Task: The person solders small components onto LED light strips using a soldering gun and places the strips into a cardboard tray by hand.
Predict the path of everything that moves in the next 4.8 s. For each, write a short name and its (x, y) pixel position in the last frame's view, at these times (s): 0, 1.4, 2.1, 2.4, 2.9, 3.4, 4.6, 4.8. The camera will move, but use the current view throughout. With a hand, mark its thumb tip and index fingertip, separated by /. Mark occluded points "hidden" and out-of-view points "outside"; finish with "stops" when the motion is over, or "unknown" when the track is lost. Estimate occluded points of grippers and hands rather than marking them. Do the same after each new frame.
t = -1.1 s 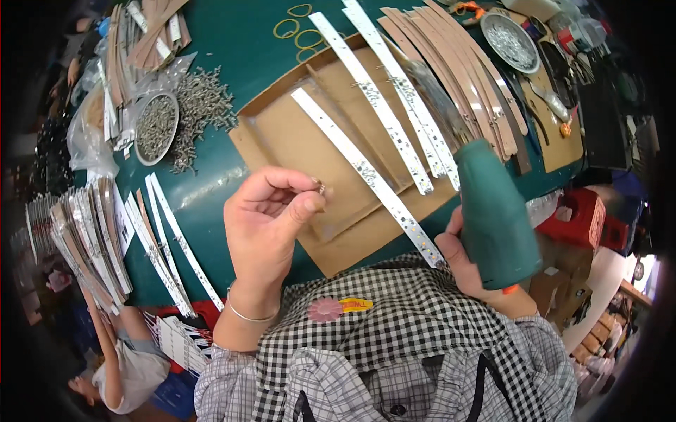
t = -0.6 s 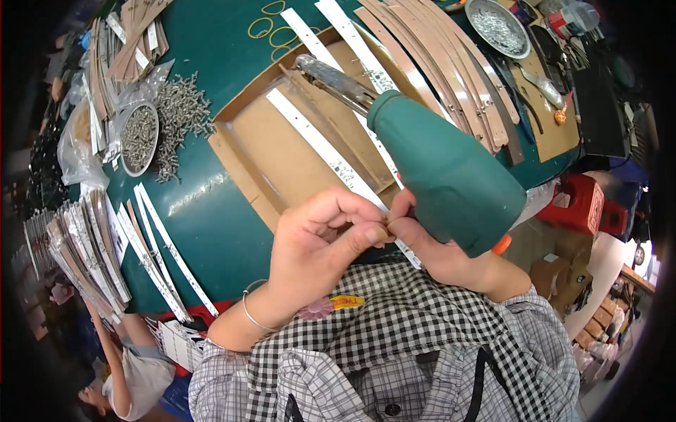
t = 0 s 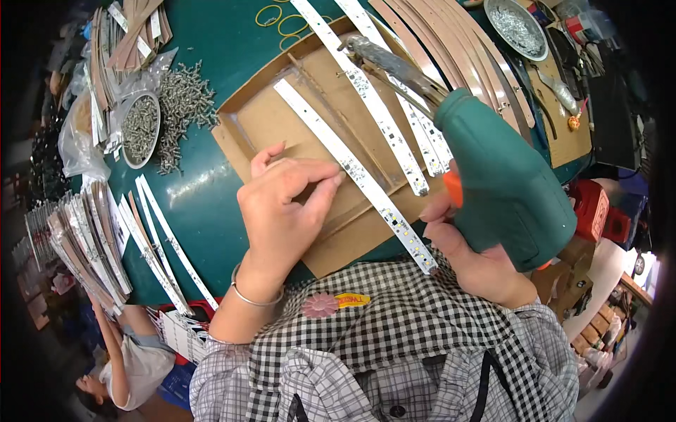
green soldering gun: (491, 164) (498, 178) (489, 170) (506, 162) (472, 237) (565, 156) (497, 92) (540, 95)
white LED strip: (357, 172) (357, 172) (357, 172) (357, 172) (360, 168) (416, 91) (394, 70) (394, 70)
small metal component: hidden hidden hidden hidden hidden (216, 118) (277, 155) (312, 165)
left hand: (334, 178)/(335, 177) (333, 167)/(334, 172) (331, 165)/(334, 170) (331, 164)/(334, 169) (327, 171)/(330, 168) (208, 131)/(203, 119) (270, 165)/(270, 148) (295, 169)/(303, 157)
right hand: (423, 235)/(429, 179) (484, 253)/(481, 196) (475, 251)/(474, 218) (494, 249)/(487, 192) (446, 249)/(449, 240) (482, 205)/(519, 151) (491, 132)/(520, 97) (507, 134)/(526, 114)

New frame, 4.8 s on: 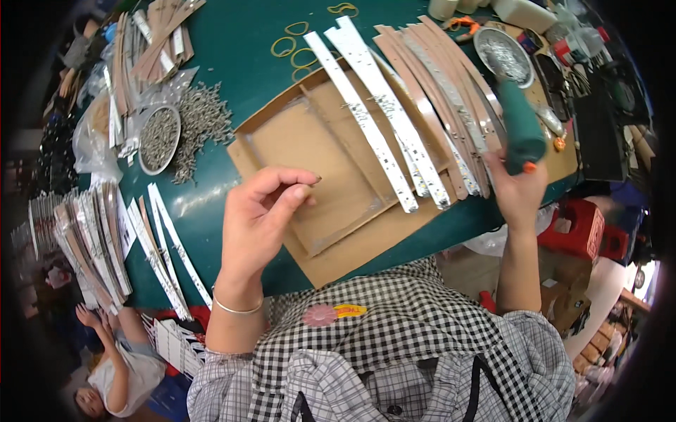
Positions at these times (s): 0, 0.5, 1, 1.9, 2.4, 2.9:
green soldering gun: (519, 118) (466, 198) (457, 222) (454, 234) (449, 233) (453, 227)
white LED strip: (452, 97) (366, 200) (340, 209) (341, 206) stops
small metal component: (315, 184) (294, 188) (315, 202) (326, 202) stops
left hand: (299, 187)/(307, 176) (288, 201)/(286, 186) (309, 209)/(304, 199) (314, 206)/(317, 205) stops
right hand: (489, 156)/(507, 137) (422, 257)/(428, 210) (418, 250)/(426, 233) (417, 261)/(422, 259) (414, 261)/(411, 226) (411, 267)/(407, 225)

